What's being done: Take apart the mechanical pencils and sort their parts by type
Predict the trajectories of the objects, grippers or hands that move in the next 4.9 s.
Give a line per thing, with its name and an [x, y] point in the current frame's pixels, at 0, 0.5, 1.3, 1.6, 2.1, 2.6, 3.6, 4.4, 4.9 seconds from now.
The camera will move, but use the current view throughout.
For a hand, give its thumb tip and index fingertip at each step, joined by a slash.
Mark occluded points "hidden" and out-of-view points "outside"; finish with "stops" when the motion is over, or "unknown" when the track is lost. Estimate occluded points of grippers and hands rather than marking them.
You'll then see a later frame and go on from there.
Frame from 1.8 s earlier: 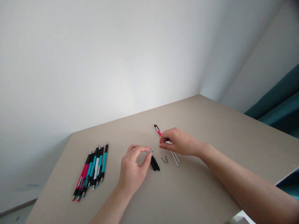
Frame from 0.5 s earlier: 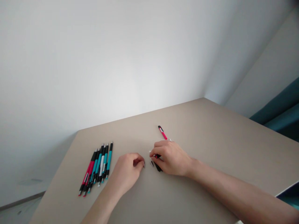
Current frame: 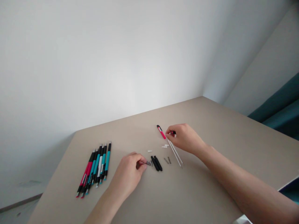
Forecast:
pink upper barrel with clip: [161, 131] [161, 131] [161, 131] [161, 132] [156, 139] [154, 131] stops
pink upper barrel with clip: [173, 133] [174, 141] [172, 127] [166, 129] hidden hidden [160, 130] stops
thin white lead tube: [176, 152] [179, 156] [182, 163] stops
small white plastic piece: [164, 147] [164, 147] [164, 147] [164, 147] [164, 147] [164, 147] [154, 144] stops
small white plastic piece: [149, 151] [149, 151] [149, 151] [149, 151] [149, 151] [149, 151] [149, 151] [157, 149] [159, 148]
left hand: [145, 164]/[147, 165] [142, 155]/[145, 158] [146, 150]/[148, 148] [145, 148]/[147, 149] [142, 150]/[145, 150] [143, 151]/[145, 149] [151, 147]/[154, 147] [151, 143]/[156, 141] [151, 143]/[156, 142]
right hand: [168, 134]/[167, 137] [174, 144]/[177, 146] [165, 129]/[162, 131] [157, 121]/[158, 127] [153, 133]/[148, 129] [156, 132]/[155, 129] [161, 147]/[162, 148] [162, 145]/[159, 146] [162, 148]/[162, 150]

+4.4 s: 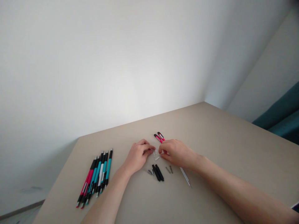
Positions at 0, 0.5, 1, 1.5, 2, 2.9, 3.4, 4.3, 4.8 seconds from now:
pink pencil with black clip: [85, 183] [85, 183] [85, 183] [85, 183] [85, 183] [85, 183] [84, 184] [129, 154] [146, 155]
metal cone tip: hidden hidden hidden hidden hidden hidden hidden [104, 160] [127, 160]
left hand: [152, 150]/[157, 149] [152, 150]/[157, 149] [152, 151]/[156, 152] [153, 151]/[156, 151] [152, 155]/[156, 152] [87, 155]/[88, 155] [90, 164]/[89, 169] [129, 154]/[123, 153] [143, 158]/[140, 157]
right hand: [163, 153]/[160, 154] [164, 156]/[164, 158] [162, 150]/[162, 153] [161, 152]/[158, 152] [163, 150]/[159, 149] [163, 141]/[164, 146] [163, 141]/[164, 146] [157, 148]/[157, 157] [158, 145]/[162, 158]

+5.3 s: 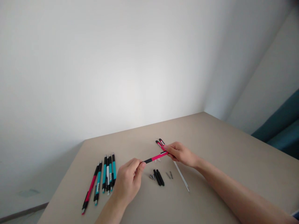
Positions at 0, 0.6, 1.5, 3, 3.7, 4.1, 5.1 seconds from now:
pink pencil with black clip: [156, 157] [155, 156] [157, 157] [160, 147] [159, 149] [156, 158] [154, 158]
metal cone tip: hidden hidden hidden [144, 173] [147, 177] [148, 180] [148, 180]
left hand: [143, 164]/[143, 172] [140, 159]/[142, 172] [144, 160]/[143, 170] [149, 175]/[147, 174] [154, 178]/[145, 175] [143, 165]/[145, 164] [141, 161]/[142, 170]
right hand: [163, 146]/[174, 158] [162, 147]/[169, 161] [161, 146]/[161, 154] [166, 144]/[167, 145] [165, 145]/[166, 147] [161, 152]/[162, 154] [160, 154]/[161, 159]

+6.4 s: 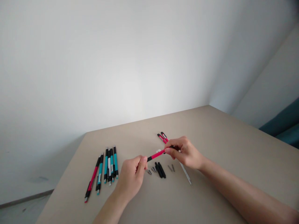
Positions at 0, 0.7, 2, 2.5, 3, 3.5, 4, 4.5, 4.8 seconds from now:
pink pencil with black clip: [157, 154] [158, 154] [155, 154] [156, 155] [157, 154] [156, 159] stops
left hand: [146, 157]/[145, 172] [146, 157]/[141, 175] [144, 157]/[144, 153] [139, 154]/[140, 165] [144, 156]/[144, 157] [144, 160]/[146, 157] [139, 160]/[145, 167] [150, 162]/[152, 161] [144, 164]/[147, 171]
right hand: [164, 150]/[166, 155] [165, 149]/[166, 155] [162, 148]/[173, 158] [160, 148]/[169, 161] [160, 146]/[170, 157] [161, 158]/[166, 166] [161, 161]/[172, 167] [161, 156]/[170, 164] [160, 162]/[171, 167]

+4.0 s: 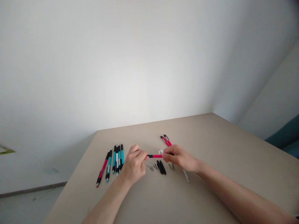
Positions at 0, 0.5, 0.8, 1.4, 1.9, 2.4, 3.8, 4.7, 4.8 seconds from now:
pink pencil with black clip: [158, 156] [159, 156] [157, 157] [158, 153] [157, 149] [157, 150] [159, 149] [164, 147] [166, 146]
left hand: [144, 155]/[148, 162] [152, 158]/[154, 157] [147, 159]/[150, 165] [152, 155]/[153, 156] [151, 154]/[152, 155] [152, 154]/[154, 157] [149, 151]/[150, 164] [157, 161]/[157, 171] [154, 161]/[154, 169]
right hand: [162, 157]/[171, 163] [162, 153]/[170, 161] [161, 157]/[171, 163] [162, 145]/[163, 147] [162, 144]/[163, 143] [162, 145]/[163, 141] [163, 147]/[164, 145] [166, 140]/[166, 137] [167, 138]/[168, 136]

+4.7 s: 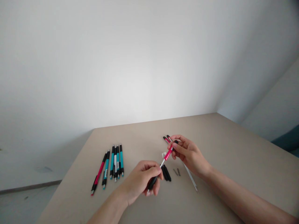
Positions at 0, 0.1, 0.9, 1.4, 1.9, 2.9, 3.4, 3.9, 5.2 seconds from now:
pink pencil with black clip: [170, 151] [172, 150] [174, 150] [174, 149] [177, 151] [178, 155] [179, 154] [178, 156] [177, 153]
black grip section with white tube: [153, 180] [151, 178] [148, 173] [148, 173] [148, 173] [148, 173] [149, 173] [152, 177] [153, 176]
left hand: [163, 168]/[163, 180] [159, 167]/[159, 178] [155, 162]/[156, 172] [155, 163]/[156, 172] [155, 163]/[156, 172] [155, 163]/[156, 173] [156, 162]/[157, 172] [160, 165]/[163, 176] [162, 164]/[165, 177]
right hand: [173, 143]/[172, 139] [174, 141]/[174, 138] [174, 143]/[171, 143] [175, 142]/[172, 141] [177, 143]/[174, 145] [172, 155]/[168, 155] [173, 156]/[173, 157] [165, 154]/[163, 161] [164, 152]/[169, 160]

